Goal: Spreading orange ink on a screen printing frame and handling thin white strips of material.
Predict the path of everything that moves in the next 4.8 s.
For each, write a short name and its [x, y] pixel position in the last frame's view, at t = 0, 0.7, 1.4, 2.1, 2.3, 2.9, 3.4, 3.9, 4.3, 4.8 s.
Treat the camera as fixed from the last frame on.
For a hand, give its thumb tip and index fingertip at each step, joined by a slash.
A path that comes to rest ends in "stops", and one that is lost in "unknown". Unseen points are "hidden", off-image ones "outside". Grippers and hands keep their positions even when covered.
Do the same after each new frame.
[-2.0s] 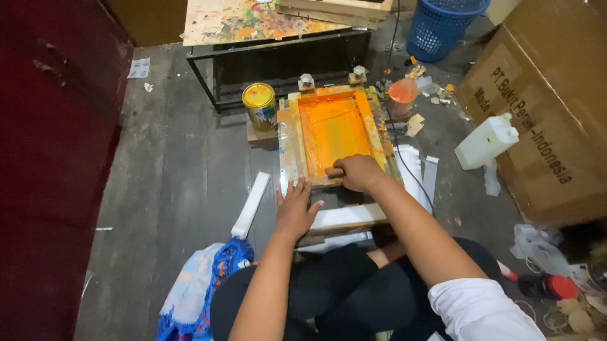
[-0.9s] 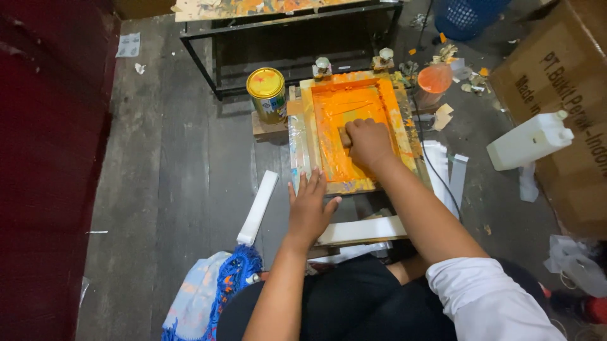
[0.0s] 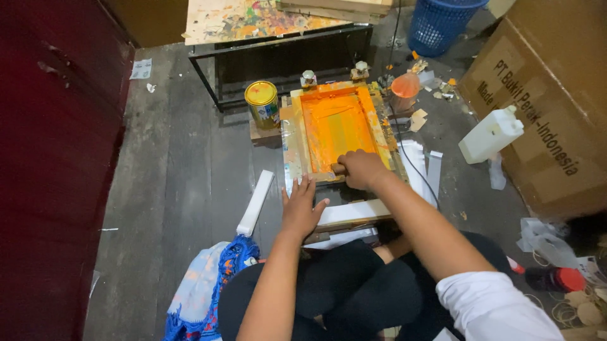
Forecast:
wooden squeegee: [341, 168] [335, 147] [345, 168] [338, 150] [333, 141] [341, 169] [343, 169] [342, 169] [341, 167] [335, 142]
right hand: [352, 178]/[342, 162] [340, 162]/[336, 143] [353, 187]/[341, 157] [345, 156]/[345, 151] [340, 148]/[338, 141] [348, 182]/[340, 165] [353, 184]/[341, 161] [354, 187]/[340, 161] [353, 177]/[342, 161] [340, 157]/[336, 138]

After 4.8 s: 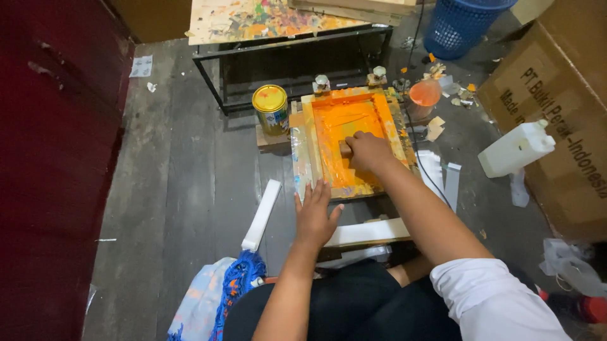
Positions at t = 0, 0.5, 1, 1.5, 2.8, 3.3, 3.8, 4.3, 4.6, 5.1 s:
wooden squeegee: [348, 148] [353, 172] [356, 176] [355, 159] [356, 174] [351, 148] [351, 163] [356, 179] stops
right hand: [354, 164]/[350, 143] [361, 185]/[355, 169] [373, 192]/[355, 167] [367, 167]/[354, 156] [372, 191]/[354, 163] [361, 152]/[352, 144] [360, 172]/[348, 156] [366, 199]/[353, 167] [362, 196]/[352, 165] [370, 193]/[354, 167]

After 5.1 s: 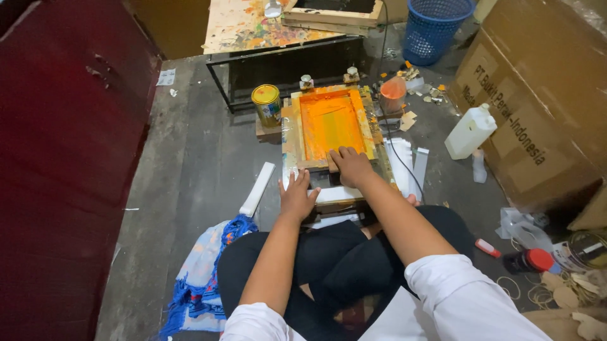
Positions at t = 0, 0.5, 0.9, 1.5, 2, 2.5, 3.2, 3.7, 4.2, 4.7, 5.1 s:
wooden squeegee: [336, 162] [336, 159] [330, 139] [328, 145] [332, 159] [325, 130] [330, 161] [330, 146] [328, 138] [333, 156] [330, 134]
left hand: [319, 188]/[307, 172] [317, 185]/[305, 170] [318, 177]/[306, 163] [319, 179]/[307, 163] [318, 184]/[305, 170] [318, 177]/[306, 162] stops
right hand: [345, 172]/[332, 152] [346, 165]/[337, 154] [337, 145]/[334, 142] [334, 157]/[328, 140] [338, 166]/[332, 155] [332, 138]/[329, 135] [335, 171]/[330, 157] [335, 151]/[332, 148] [333, 151]/[327, 133] [336, 164]/[335, 160] [336, 138]/[332, 130]

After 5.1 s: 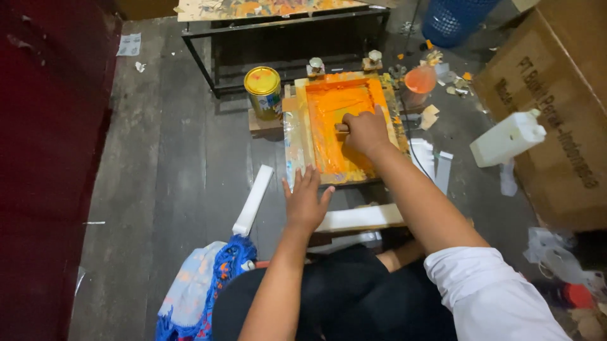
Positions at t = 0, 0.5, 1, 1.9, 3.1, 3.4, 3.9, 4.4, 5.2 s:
wooden squeegee: [344, 129] [342, 139] [350, 167] [343, 136] [390, 171] [386, 169] [395, 154] [409, 126] [405, 136]
orange-inked wooden screen printing frame: [346, 127] [346, 127] [346, 127] [346, 127] [346, 127] [351, 128] [354, 118] [359, 107] [359, 112]
thin translucent white strip: hidden hidden hidden hidden hidden hidden [356, 174] [351, 157] [355, 186]
left hand: [334, 188]/[317, 170] [336, 186]/[318, 168] [334, 194]/[319, 175] [335, 188]/[319, 168] [323, 193]/[319, 184] [326, 197]/[323, 195] [332, 202]/[327, 202] [352, 184]/[352, 166] [319, 204]/[324, 196]
right hand: [352, 134]/[347, 124] [348, 155]/[343, 132] [359, 173]/[347, 158] [351, 149]/[339, 128] [382, 189]/[378, 154] [379, 178]/[375, 150] [377, 164]/[379, 144] [380, 144]/[398, 118] [380, 151]/[394, 127]

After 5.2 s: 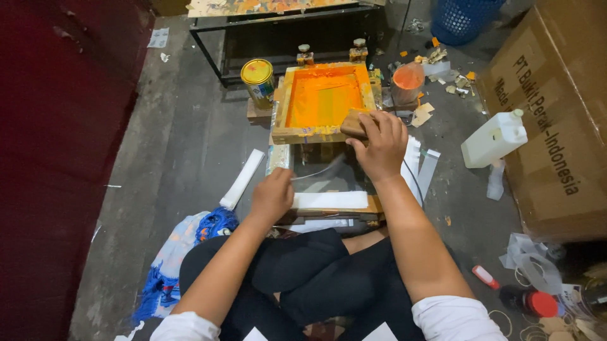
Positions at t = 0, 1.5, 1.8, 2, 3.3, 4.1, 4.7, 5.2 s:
wooden squeegee: [358, 124] [356, 150] stops
orange-inked wooden screen printing frame: [324, 101] [324, 116] stops
thin translucent white strip: [319, 171] [326, 163] [329, 173] [339, 182] [306, 167] [291, 176] [305, 167] [311, 161]
left hand: [288, 187]/[293, 180] [283, 174]/[282, 161] [290, 179]/[290, 172] [299, 185]/[300, 183] [268, 168]/[271, 168] [296, 180]/[298, 164] [284, 171]/[282, 159] [272, 168]/[269, 162]
right hand: [350, 141]/[359, 117] [365, 149]/[362, 149] [322, 167]/[325, 164] [309, 183]/[303, 173] [342, 159]/[338, 153] [334, 168]/[329, 158] [344, 164]/[342, 153] [350, 158]/[352, 150]

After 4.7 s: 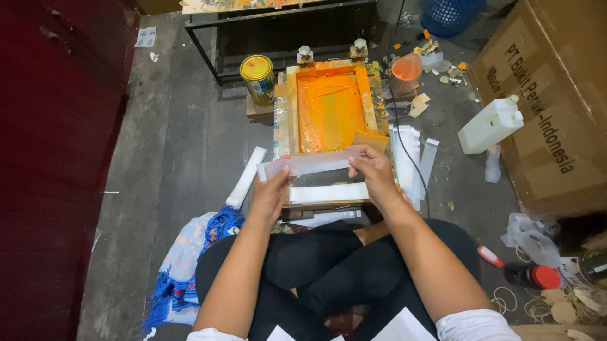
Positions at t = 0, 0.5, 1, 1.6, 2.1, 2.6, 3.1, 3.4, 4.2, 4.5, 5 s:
thin translucent white strip: [311, 163] [317, 157] [321, 156] [330, 155] [348, 164] [358, 170] [346, 168] [332, 162] [314, 160] [313, 159] [296, 178]
left hand: [289, 168]/[285, 156] [276, 166]/[272, 159] [276, 169]/[276, 164] [283, 173]/[279, 160] [301, 179]/[298, 166] [315, 189]/[313, 174] [301, 177]/[296, 169] [287, 170]/[282, 164] [274, 166]/[266, 164] [277, 166]/[271, 150] [308, 180]/[307, 159]
right hand: [349, 158]/[346, 148] [355, 152]/[357, 145] [369, 152]/[364, 148] [362, 149]/[376, 133] [333, 168]/[331, 163] [329, 178]/[322, 166] [336, 165]/[332, 162] [347, 157]/[345, 152] [361, 153]/[354, 146] [361, 153]/[355, 145] [342, 169]/[335, 161]

